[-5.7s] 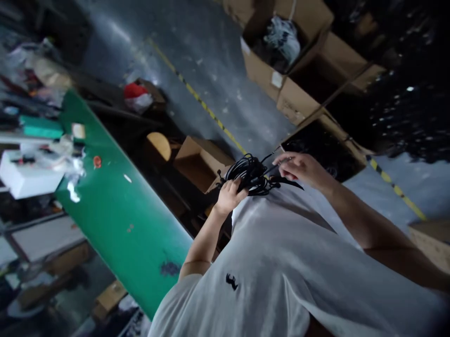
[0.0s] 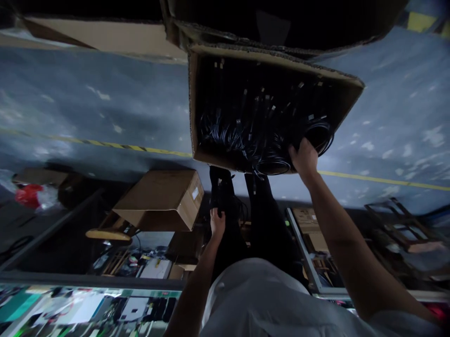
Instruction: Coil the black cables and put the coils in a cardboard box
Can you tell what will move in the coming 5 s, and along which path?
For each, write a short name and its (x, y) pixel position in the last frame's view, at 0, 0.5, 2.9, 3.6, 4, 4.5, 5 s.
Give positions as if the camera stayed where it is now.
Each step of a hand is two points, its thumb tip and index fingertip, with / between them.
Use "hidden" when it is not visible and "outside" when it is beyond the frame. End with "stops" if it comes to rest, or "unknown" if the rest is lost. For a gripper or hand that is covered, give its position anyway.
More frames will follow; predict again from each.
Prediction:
bundle of coiled black cables: (226, 211) (235, 211) (253, 223) (251, 224) (248, 224) (250, 223) (237, 218)
black cable coil: (312, 137) (320, 127) hidden (281, 104) (281, 104) (281, 104) hidden
left hand: (221, 212)/(221, 210) (228, 213)/(227, 211) (249, 225)/(249, 224) (247, 225)/(246, 223) (244, 226)/(243, 225) (246, 224)/(246, 223) (231, 222)/(229, 218)
right hand: (292, 145)/(297, 139) (304, 123)/(303, 128) unknown

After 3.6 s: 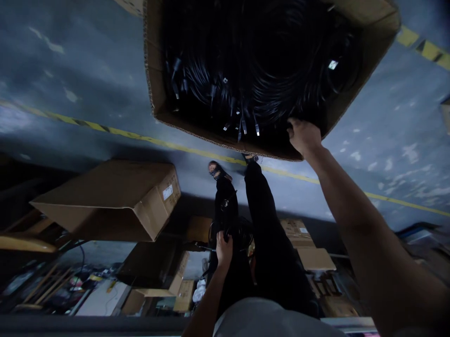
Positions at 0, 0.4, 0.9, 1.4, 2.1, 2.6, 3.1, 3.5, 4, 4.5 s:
bundle of coiled black cables: (233, 234) (230, 235) (232, 233) (215, 224) outside hidden hidden hidden hidden hidden
left hand: (228, 236)/(227, 233) (224, 237)/(223, 235) (227, 234)/(227, 233) (206, 230)/(205, 223) outside unknown
right hand: (288, 132)/(283, 123) (289, 133)/(282, 121) (291, 132)/(283, 121) (253, 217)/(249, 215) outside unknown

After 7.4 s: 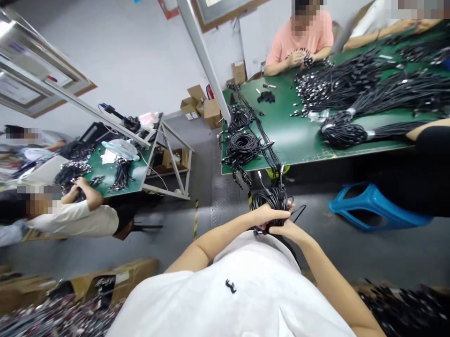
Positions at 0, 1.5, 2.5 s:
bundle of coiled black cables: (271, 204) (240, 136) (240, 134)
left hand: (290, 216)/(292, 208) (239, 143)/(241, 144) (238, 146)/(237, 147)
right hand: (267, 230)/(264, 227) (239, 141)/(242, 142) (238, 143)/(241, 136)

